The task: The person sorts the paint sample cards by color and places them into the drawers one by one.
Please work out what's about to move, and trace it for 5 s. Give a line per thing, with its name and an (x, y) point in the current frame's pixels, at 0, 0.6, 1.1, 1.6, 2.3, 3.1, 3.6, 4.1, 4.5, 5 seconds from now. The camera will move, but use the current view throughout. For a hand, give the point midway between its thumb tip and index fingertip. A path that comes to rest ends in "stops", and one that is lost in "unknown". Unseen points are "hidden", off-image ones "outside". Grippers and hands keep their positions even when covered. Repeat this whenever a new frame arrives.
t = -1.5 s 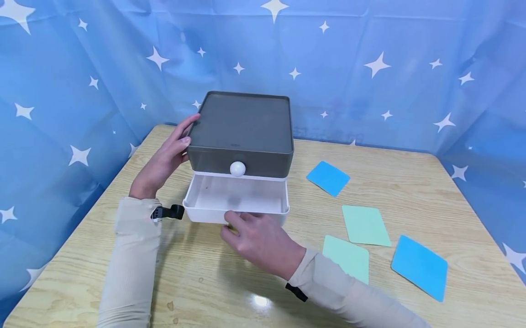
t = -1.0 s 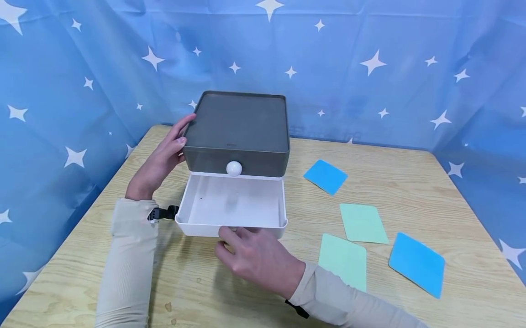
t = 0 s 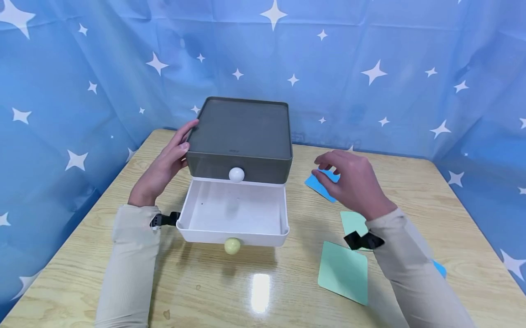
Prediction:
blue paint sample card: (324, 185) (324, 183) (324, 185) (323, 183) (324, 186) (311, 211) (270, 215) (255, 213) (247, 204) (247, 204)
right hand: (323, 171) (328, 179) (329, 185) (329, 185) (330, 190) (315, 221) (279, 226) (261, 221) (259, 209) (284, 209)

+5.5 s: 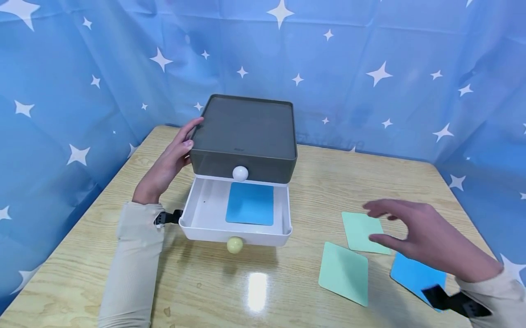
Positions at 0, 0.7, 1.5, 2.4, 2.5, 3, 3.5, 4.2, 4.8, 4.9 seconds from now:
blue paint sample card: (417, 277) (417, 273) (410, 265) (370, 237) (363, 235) (334, 219) (299, 217) (259, 216) (253, 207) (253, 207)
right hand: (374, 227) (419, 273) (412, 266) (371, 242) (365, 240) (336, 226) (304, 226) (267, 225) (258, 220) (258, 220)

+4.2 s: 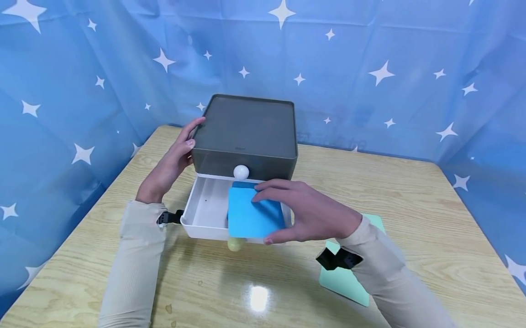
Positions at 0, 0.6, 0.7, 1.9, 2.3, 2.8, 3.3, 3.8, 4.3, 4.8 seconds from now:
white drawer with olive knob: (237, 211) (237, 211) (237, 211) (237, 211) (238, 211) (237, 210) (239, 196) (243, 190) stops
blue paint sample card: (256, 214) (252, 206) (252, 206) (250, 204) (250, 204) (250, 204) (250, 204) hidden hidden hidden
right hand: (267, 224) (258, 218) (258, 219) (244, 241) (238, 253) (236, 247) (238, 223) (242, 199) (241, 201) (240, 216)

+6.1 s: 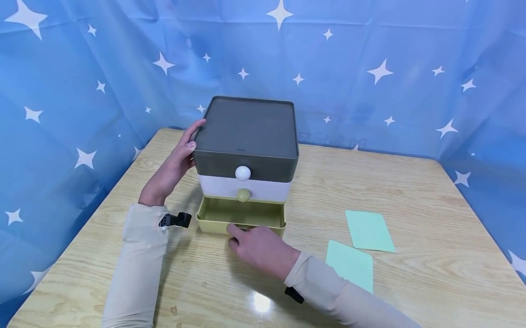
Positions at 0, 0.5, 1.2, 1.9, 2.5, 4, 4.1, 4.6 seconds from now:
olive drawer with gray knob: (242, 217) (239, 225) stops
mint green paint sample card: (351, 265) (351, 265) (351, 265) (351, 265) (344, 271) (325, 239) (320, 237) (296, 231)
right hand: (252, 243) (251, 262) (251, 268) (295, 274) (344, 276) (325, 250) (320, 247) (298, 242)

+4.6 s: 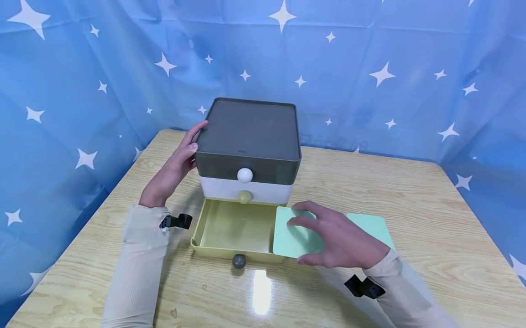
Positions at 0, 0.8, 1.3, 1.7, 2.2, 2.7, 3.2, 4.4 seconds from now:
mint green paint sample card: (299, 234) (266, 232) (259, 232) (259, 231) (255, 218) stops
right hand: (300, 244) (269, 244) (262, 244) (261, 243) (262, 238) (265, 236) (307, 229) (370, 238)

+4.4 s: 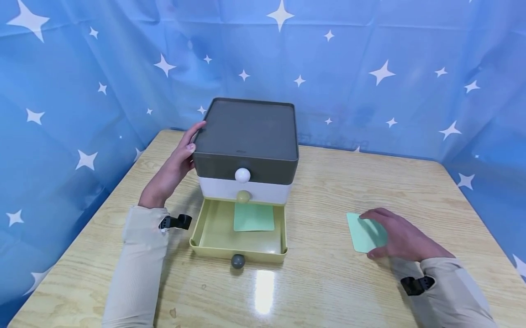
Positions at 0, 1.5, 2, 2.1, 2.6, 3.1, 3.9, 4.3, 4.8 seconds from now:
mint green paint sample card: (369, 234) (350, 230) (329, 233) (324, 233) (312, 235) (304, 236) (284, 236) (275, 237) (264, 236)
right hand: (369, 238) (349, 236) (329, 240) (325, 241) (314, 242) (306, 243) (286, 244) (277, 244) (266, 242)

